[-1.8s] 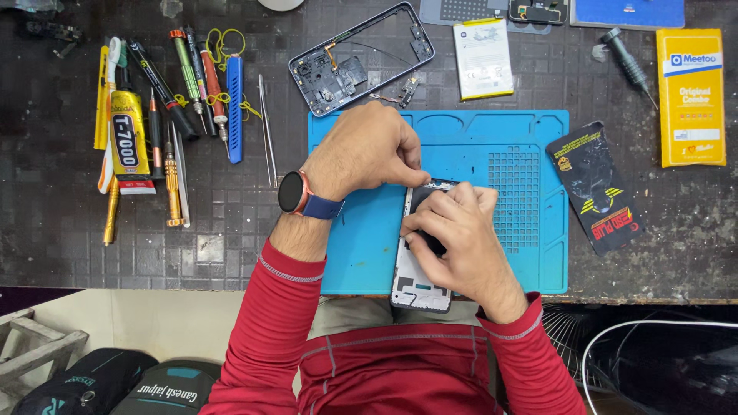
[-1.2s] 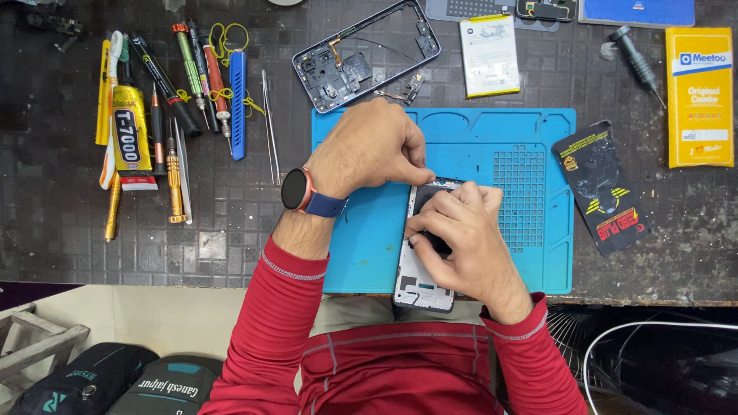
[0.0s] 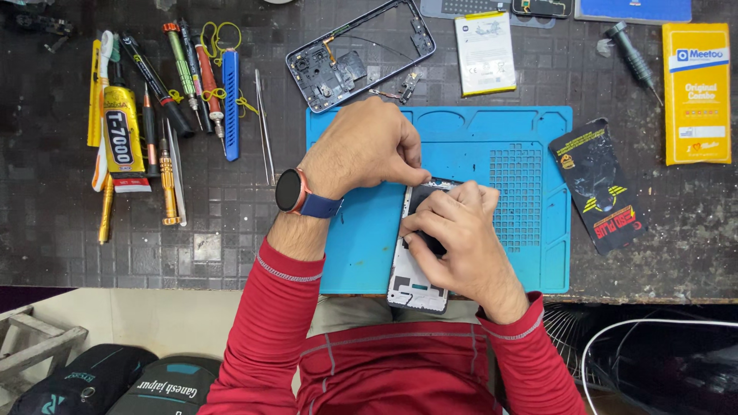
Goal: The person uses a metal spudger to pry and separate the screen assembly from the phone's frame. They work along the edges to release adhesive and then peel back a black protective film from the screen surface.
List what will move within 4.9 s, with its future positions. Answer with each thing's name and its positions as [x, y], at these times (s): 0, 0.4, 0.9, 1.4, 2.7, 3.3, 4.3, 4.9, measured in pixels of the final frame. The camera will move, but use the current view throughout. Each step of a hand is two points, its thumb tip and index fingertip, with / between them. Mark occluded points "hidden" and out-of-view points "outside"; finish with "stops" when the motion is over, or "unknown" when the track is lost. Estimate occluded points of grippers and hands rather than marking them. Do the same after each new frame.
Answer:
right hand: [410, 242]/[407, 233] [407, 242]/[404, 233] [407, 243]/[404, 238] [409, 242]/[407, 234] [403, 245]/[403, 238] [402, 243]/[405, 236] [398, 256]/[393, 249] [408, 248]/[409, 242]

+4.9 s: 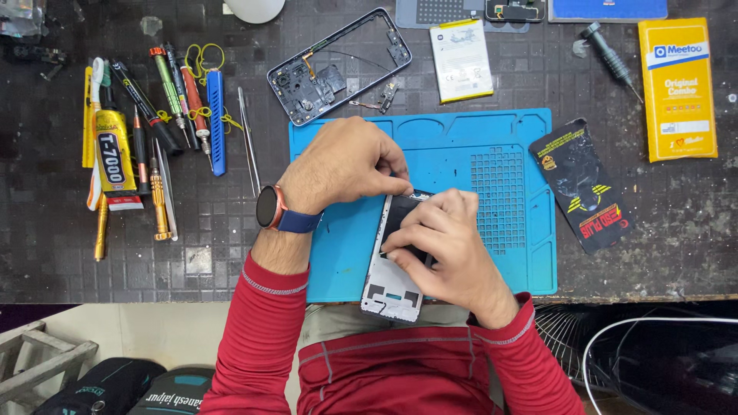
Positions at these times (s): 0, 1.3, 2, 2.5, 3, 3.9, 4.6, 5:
phone screen assembly with silver and black back: [404, 254] [411, 214] stops
left hand: [405, 191]/[399, 175] [395, 180]/[387, 148] [395, 187]/[392, 147] stops
right hand: [392, 256]/[393, 250] [396, 237]/[395, 228] [392, 240]/[392, 234] stops

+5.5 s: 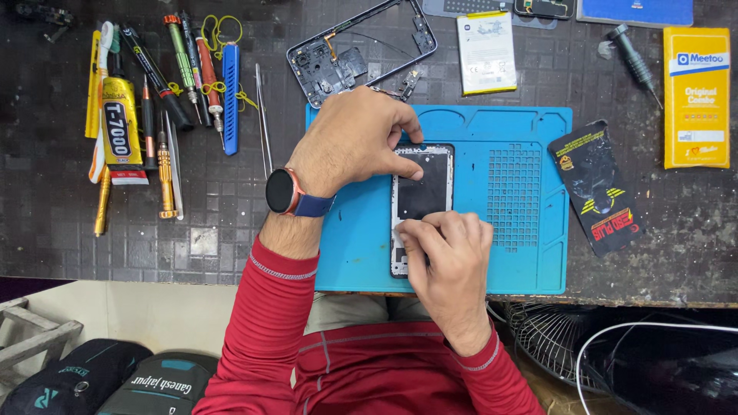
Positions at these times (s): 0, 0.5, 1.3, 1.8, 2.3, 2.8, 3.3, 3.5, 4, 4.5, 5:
right hand: [405, 234]/[404, 228] [404, 245]/[402, 239] [402, 246]/[402, 241] [401, 245]/[401, 238] [403, 250]/[399, 242] [404, 250]/[400, 243] [401, 259]/[397, 253] [401, 259]/[398, 254] [403, 256]/[399, 252] [401, 257]/[397, 252] [401, 270]/[393, 265]

